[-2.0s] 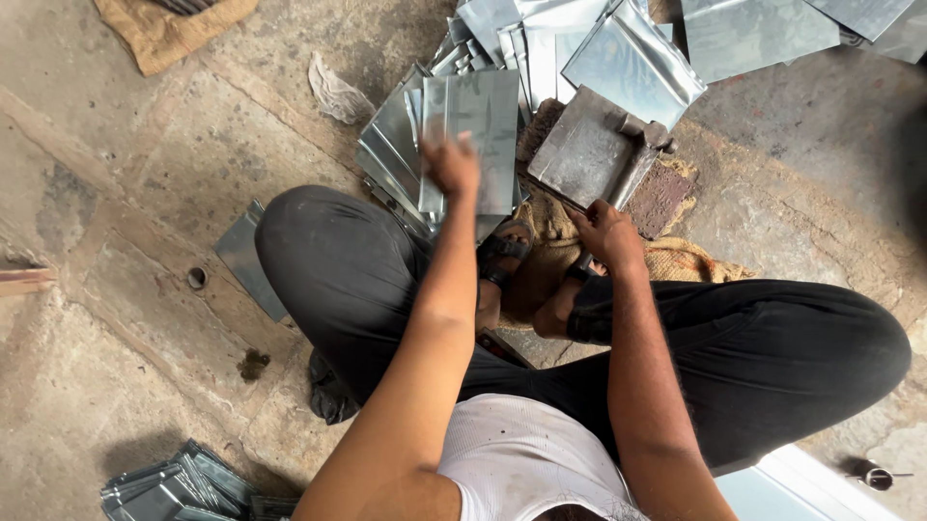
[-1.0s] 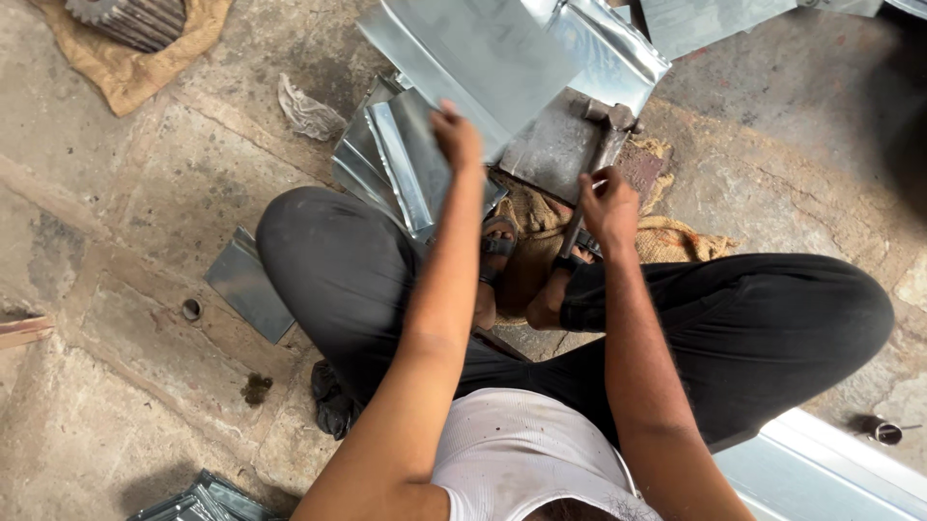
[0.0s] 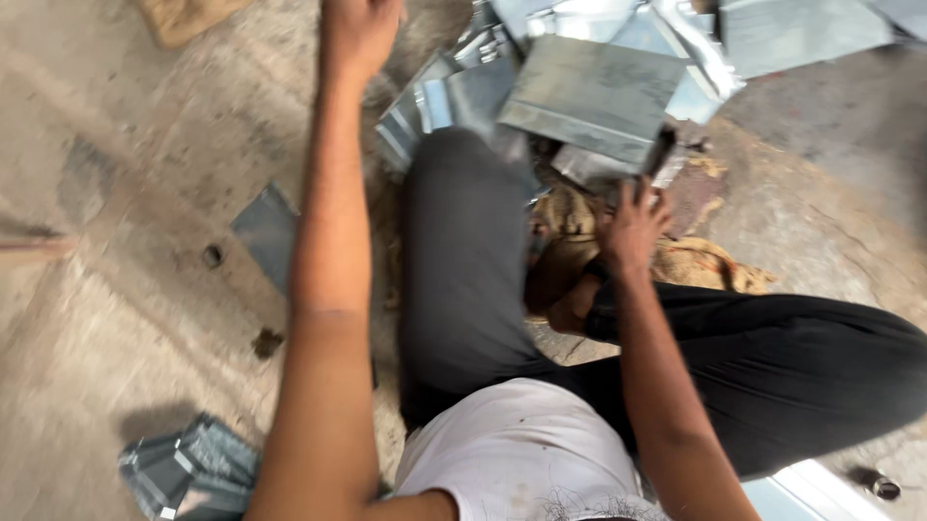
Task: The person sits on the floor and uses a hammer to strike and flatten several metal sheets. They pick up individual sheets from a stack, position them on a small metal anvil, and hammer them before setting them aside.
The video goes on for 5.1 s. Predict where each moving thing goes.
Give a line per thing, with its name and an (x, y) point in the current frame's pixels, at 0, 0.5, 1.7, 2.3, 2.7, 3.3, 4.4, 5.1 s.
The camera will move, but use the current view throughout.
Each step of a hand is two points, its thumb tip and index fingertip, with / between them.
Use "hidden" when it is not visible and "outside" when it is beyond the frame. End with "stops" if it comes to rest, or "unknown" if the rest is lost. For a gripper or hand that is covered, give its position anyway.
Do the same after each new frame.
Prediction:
hammer: (652, 171) (647, 152) (657, 181) (654, 187) (670, 174) (657, 185) (786, 129) outside
galvanized metal sheet with creased edge: (594, 98) (594, 98) (594, 98) (601, 121) (615, 117) (583, 94) (610, 100) (617, 96)
metal sheet with shiny folded edge: (466, 104) (465, 99) (305, 211) stops
left hand: outside (450, 134)/(442, 137) (549, 122)/(556, 99) (611, 182)/(616, 173) (584, 126)/(553, 68) (564, 90)/(527, 86) (583, 86)/(552, 74) (587, 81)/(556, 76)
right hand: (597, 199)/(620, 180) (603, 193)/(618, 166) (626, 210)/(667, 182) (636, 202)/(641, 189) (640, 203)/(660, 190) (634, 216)/(647, 211) (720, 210)/(711, 236) (828, 231)/(788, 200)

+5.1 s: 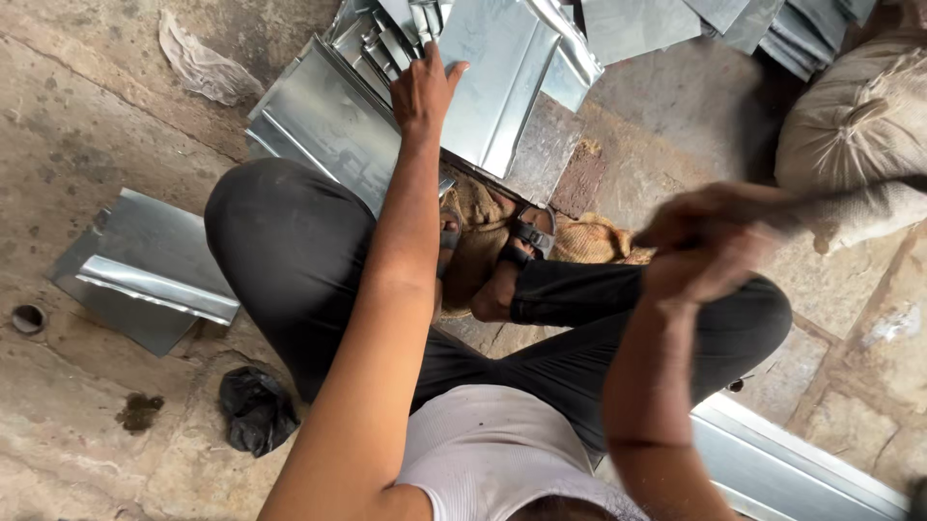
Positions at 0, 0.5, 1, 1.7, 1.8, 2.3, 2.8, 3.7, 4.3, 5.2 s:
hammer: (826, 210) (615, 140) (548, 173) (572, 169) (653, 106) (554, 169) (673, 167) (643, 107) (589, 147) (851, 171)
galvanized metal sheet with creased edge: (492, 80) (494, 86) (497, 82) (493, 104) (487, 97) (490, 98) (489, 109) (492, 104) (485, 123) (481, 124)
left hand: (462, 65)/(429, 58) (466, 79)/(436, 67) (464, 64)/(434, 56) (456, 72)/(432, 58) (460, 89)/(433, 77) (455, 72)/(425, 59) (454, 85)/(423, 81) (451, 85)/(426, 83) (447, 84)/(422, 84) (447, 91)/(420, 95)
right hand: (741, 240)/(702, 210) (612, 195)/(594, 216) (548, 202)/(542, 214) (579, 192)/(566, 217) (625, 176)/(611, 191) (560, 201)/(550, 211) (664, 173)/(619, 170) (610, 172)/(601, 185) (574, 206)/(580, 203) (817, 210)/(764, 166)

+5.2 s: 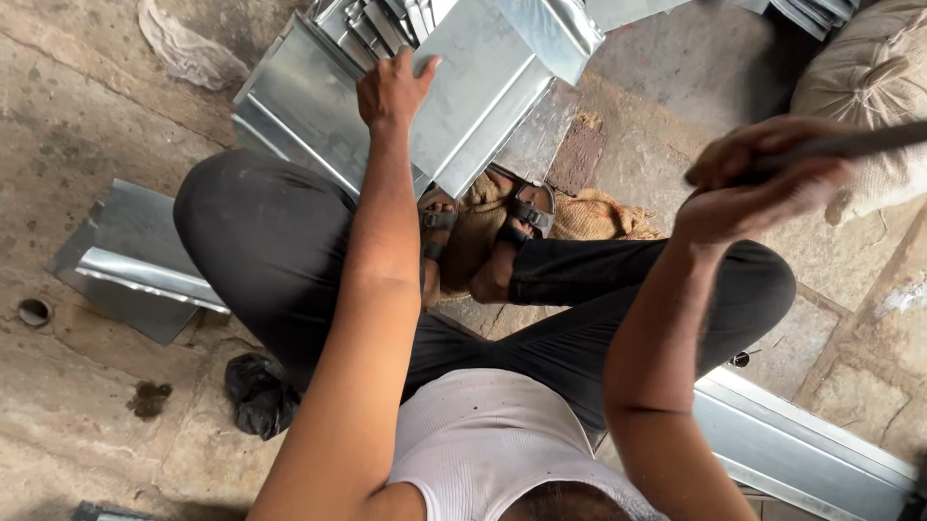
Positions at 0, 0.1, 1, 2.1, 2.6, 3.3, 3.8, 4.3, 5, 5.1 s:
hammer: (862, 142) (862, 174) (574, 108) (737, 153) (771, 131) (782, 142) (745, 110) (552, 133) (594, 103) (643, 98)
left hand: (435, 61)/(407, 67) (432, 60)/(404, 67) (432, 60)/(405, 58) (457, 92)/(401, 42) (465, 111)/(417, 43) (473, 141)/(433, 53) (472, 138)/(426, 52) (470, 126)/(428, 42) (472, 138)/(433, 52) (473, 135)/(433, 49)
right hand: (822, 186)/(766, 137) (802, 184)/(776, 133) (579, 149)/(568, 166) (638, 189)/(608, 191) (703, 194)/(663, 194) (701, 187)/(667, 182) (698, 169)/(658, 176) (566, 183)/(559, 198) (591, 168)/(571, 188) (612, 171)/(588, 184)

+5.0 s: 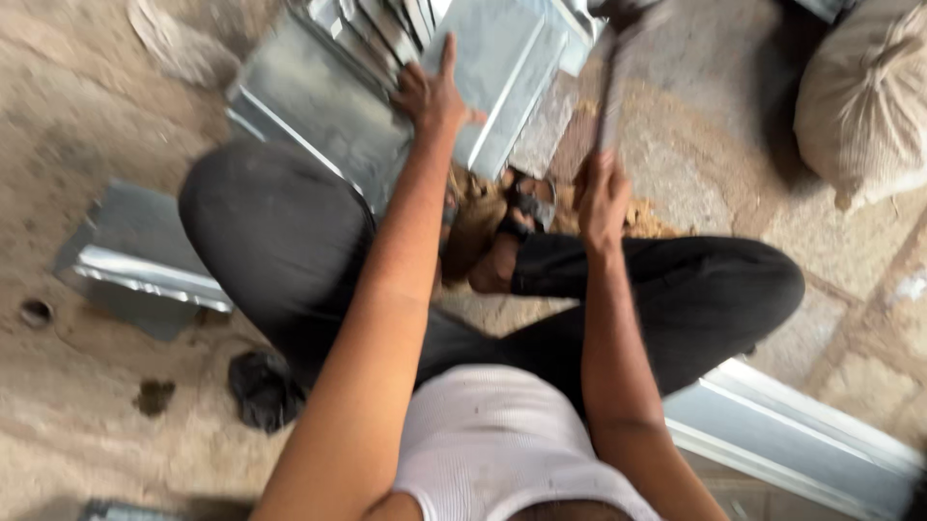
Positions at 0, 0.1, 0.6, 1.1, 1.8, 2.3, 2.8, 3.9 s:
hammer: (611, 84) (665, 78) (706, 75) (577, 130) (571, 128) (560, 146) (641, 146) (792, 271)
galvanized metal sheet with creased edge: (492, 80) (495, 78) (495, 72) (490, 77) (496, 61) (492, 75) (484, 83) (481, 88)
left hand: (483, 121)/(443, 31) (483, 118)/(442, 28) (489, 107)/(442, 21) (493, 106)/(445, 27) (492, 99)/(442, 16) (490, 102)/(441, 20) (488, 101)/(440, 28) (487, 93)/(437, 40)
right hand: (607, 152)/(586, 173) (630, 156)/(604, 169) (666, 155)/(627, 168) (578, 167)/(570, 180) (571, 176)/(566, 194) (567, 193)/(560, 212) (633, 210)/(643, 216) (679, 264)/(644, 247)

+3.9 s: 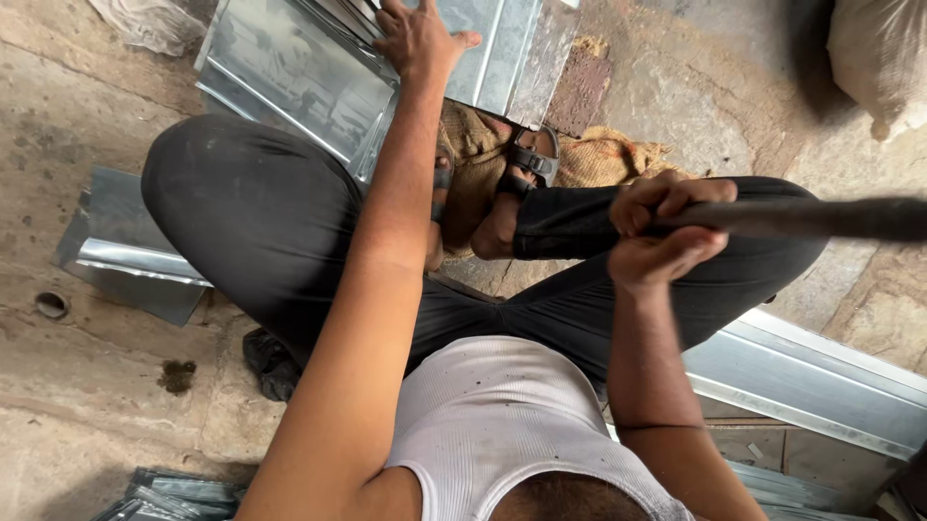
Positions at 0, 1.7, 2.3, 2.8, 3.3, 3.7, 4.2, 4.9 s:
hammer: (818, 219) (748, 115) (654, 89) (572, 115) (575, 110) (578, 112) (576, 121) (578, 111)
galvanized metal sheet with creased edge: (471, 36) (471, 27) (471, 27) outside outside outside outside (479, 11)
left hand: (477, 41)/outside (466, 7)/outside (463, 7)/outside (454, 17)/outside outside/(395, 12) outside (509, 22)/(505, 20) (474, 47)/(452, 16)
right hand: (686, 220)/(649, 202) (672, 188)/(633, 182) (621, 176)/(598, 189) (556, 171)/(555, 192) (547, 166)/(550, 181) (568, 154)/(554, 177) (592, 155)/(550, 176) (567, 157)/(544, 175)

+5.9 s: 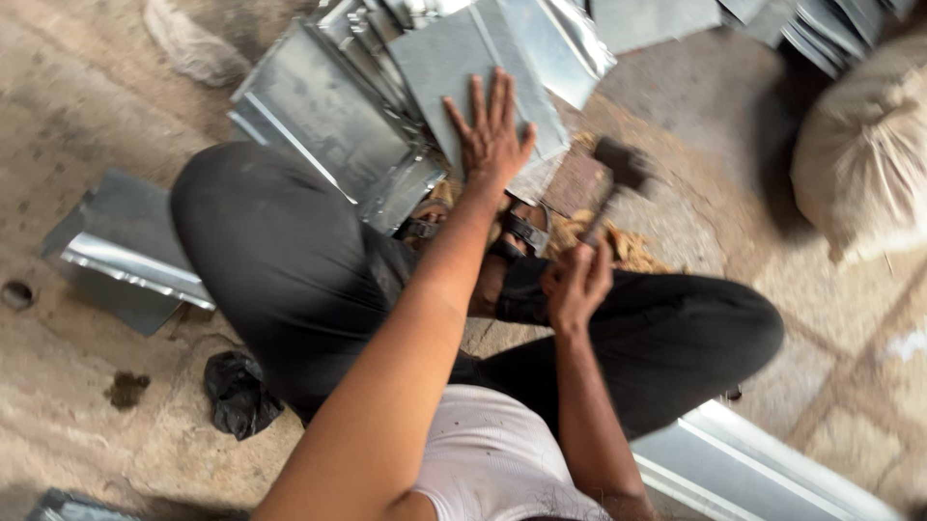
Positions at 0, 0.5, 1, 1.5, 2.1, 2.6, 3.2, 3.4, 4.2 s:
hammer: (607, 205) (626, 185) (596, 168) (589, 137) (577, 125) (596, 101) (609, 109) (576, 121) (567, 167)
galvanized metal sheet with creased edge: (478, 94) (482, 95) (490, 97) (488, 105) (489, 110) (496, 104) (494, 128) (497, 136) (487, 88)
left hand: (536, 122)/(510, 74) (519, 137)/(516, 98) (527, 143)/(513, 89) (527, 142)/(513, 89) (529, 151)/(516, 98) (535, 178)/(521, 119) (534, 172)/(515, 119) (530, 188)/(517, 132) (511, 114)/(508, 73)
right hand: (588, 247)/(579, 242) (600, 213)/(602, 199) (585, 189)/(590, 183) (583, 157)/(589, 152) (578, 138)/(586, 127) (586, 136)/(597, 123) (599, 141)/(610, 128) (582, 130)/(585, 125) (556, 187)/(574, 173)

